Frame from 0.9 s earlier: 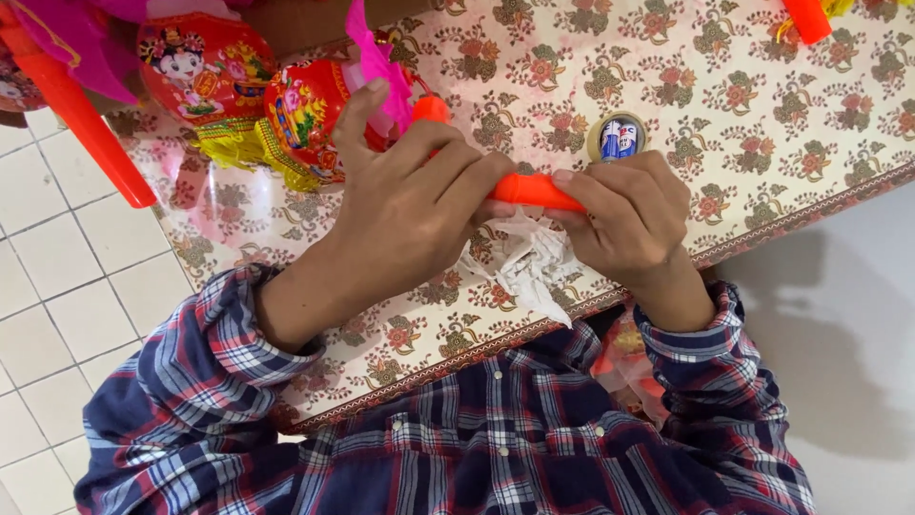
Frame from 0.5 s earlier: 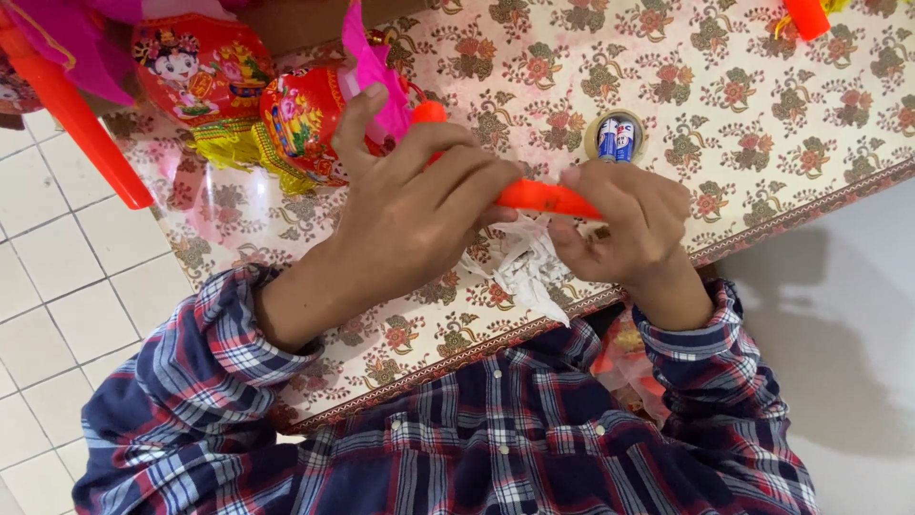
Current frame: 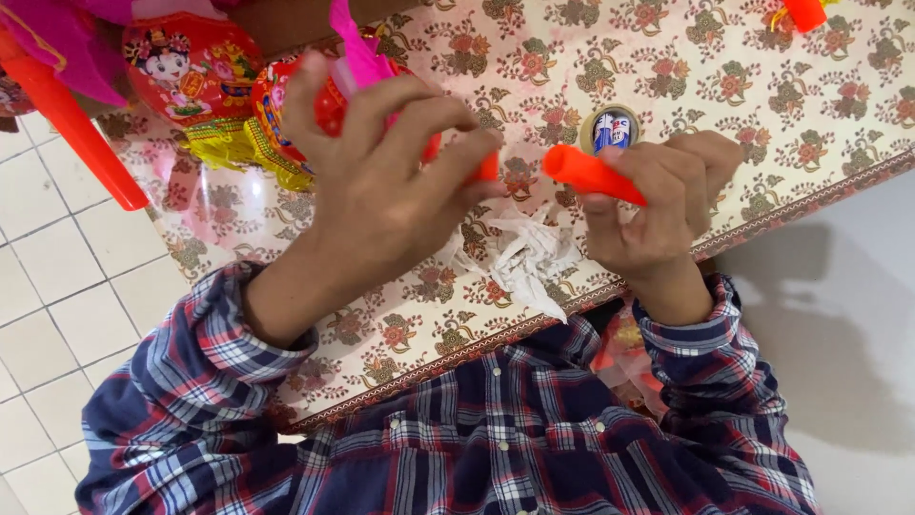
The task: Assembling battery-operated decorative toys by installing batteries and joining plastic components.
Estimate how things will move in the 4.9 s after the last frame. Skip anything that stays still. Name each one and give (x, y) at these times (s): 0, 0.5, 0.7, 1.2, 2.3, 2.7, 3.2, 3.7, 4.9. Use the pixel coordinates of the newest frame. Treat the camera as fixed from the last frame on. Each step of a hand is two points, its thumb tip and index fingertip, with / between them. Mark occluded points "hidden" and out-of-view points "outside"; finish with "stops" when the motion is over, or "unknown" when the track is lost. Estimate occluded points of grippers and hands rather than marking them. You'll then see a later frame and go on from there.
orange plastic handle tube: (600, 175) (538, 214) (536, 217) (529, 220) (520, 212) (517, 214) (425, 156) (460, 165) (576, 130)
orange plastic handle top piece: (480, 163) (505, 155) (505, 155) (505, 155) (505, 155) (505, 155) (505, 155) (505, 155) (489, 158)
blue and white batteries: (612, 132) (612, 132) (612, 132) (610, 136) (549, 243) (547, 253) (431, 149) (448, 185) (515, 151)
left hand: (521, 178)/(487, 136) (526, 209)/(552, 169) (537, 228)/(553, 189) (526, 236)/(541, 208) (517, 220)/(536, 188) (514, 229)/(541, 197) (423, 186)/(461, 134) (483, 186)/(453, 117) (507, 169)/(499, 131)
right hand: (593, 184)/(608, 157) (536, 199)/(564, 196) (521, 223)/(554, 196) (592, 156)/(615, 130) (538, 262)/(566, 228) (526, 293)/(569, 286) (572, 88)/(545, 109) (476, 164)/(467, 110) (592, 133)/(578, 111)

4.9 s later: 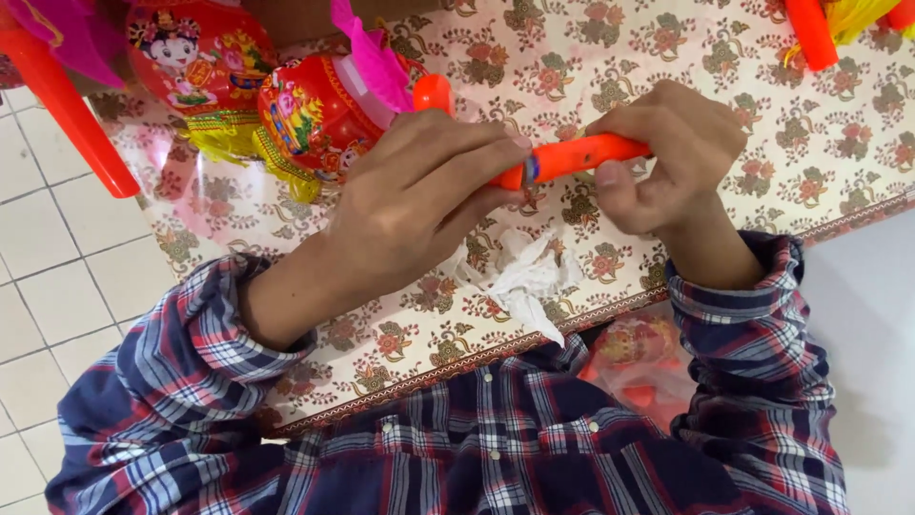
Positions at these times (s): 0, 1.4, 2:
orange plastic handle tube: (593, 152) (584, 179) (575, 165)
left hand: (526, 190)/(522, 152) (513, 181)/(505, 152) (516, 172)/(508, 138)
right hand: (611, 158)/(595, 132) (577, 190)/(580, 164) (572, 187)/(580, 153)

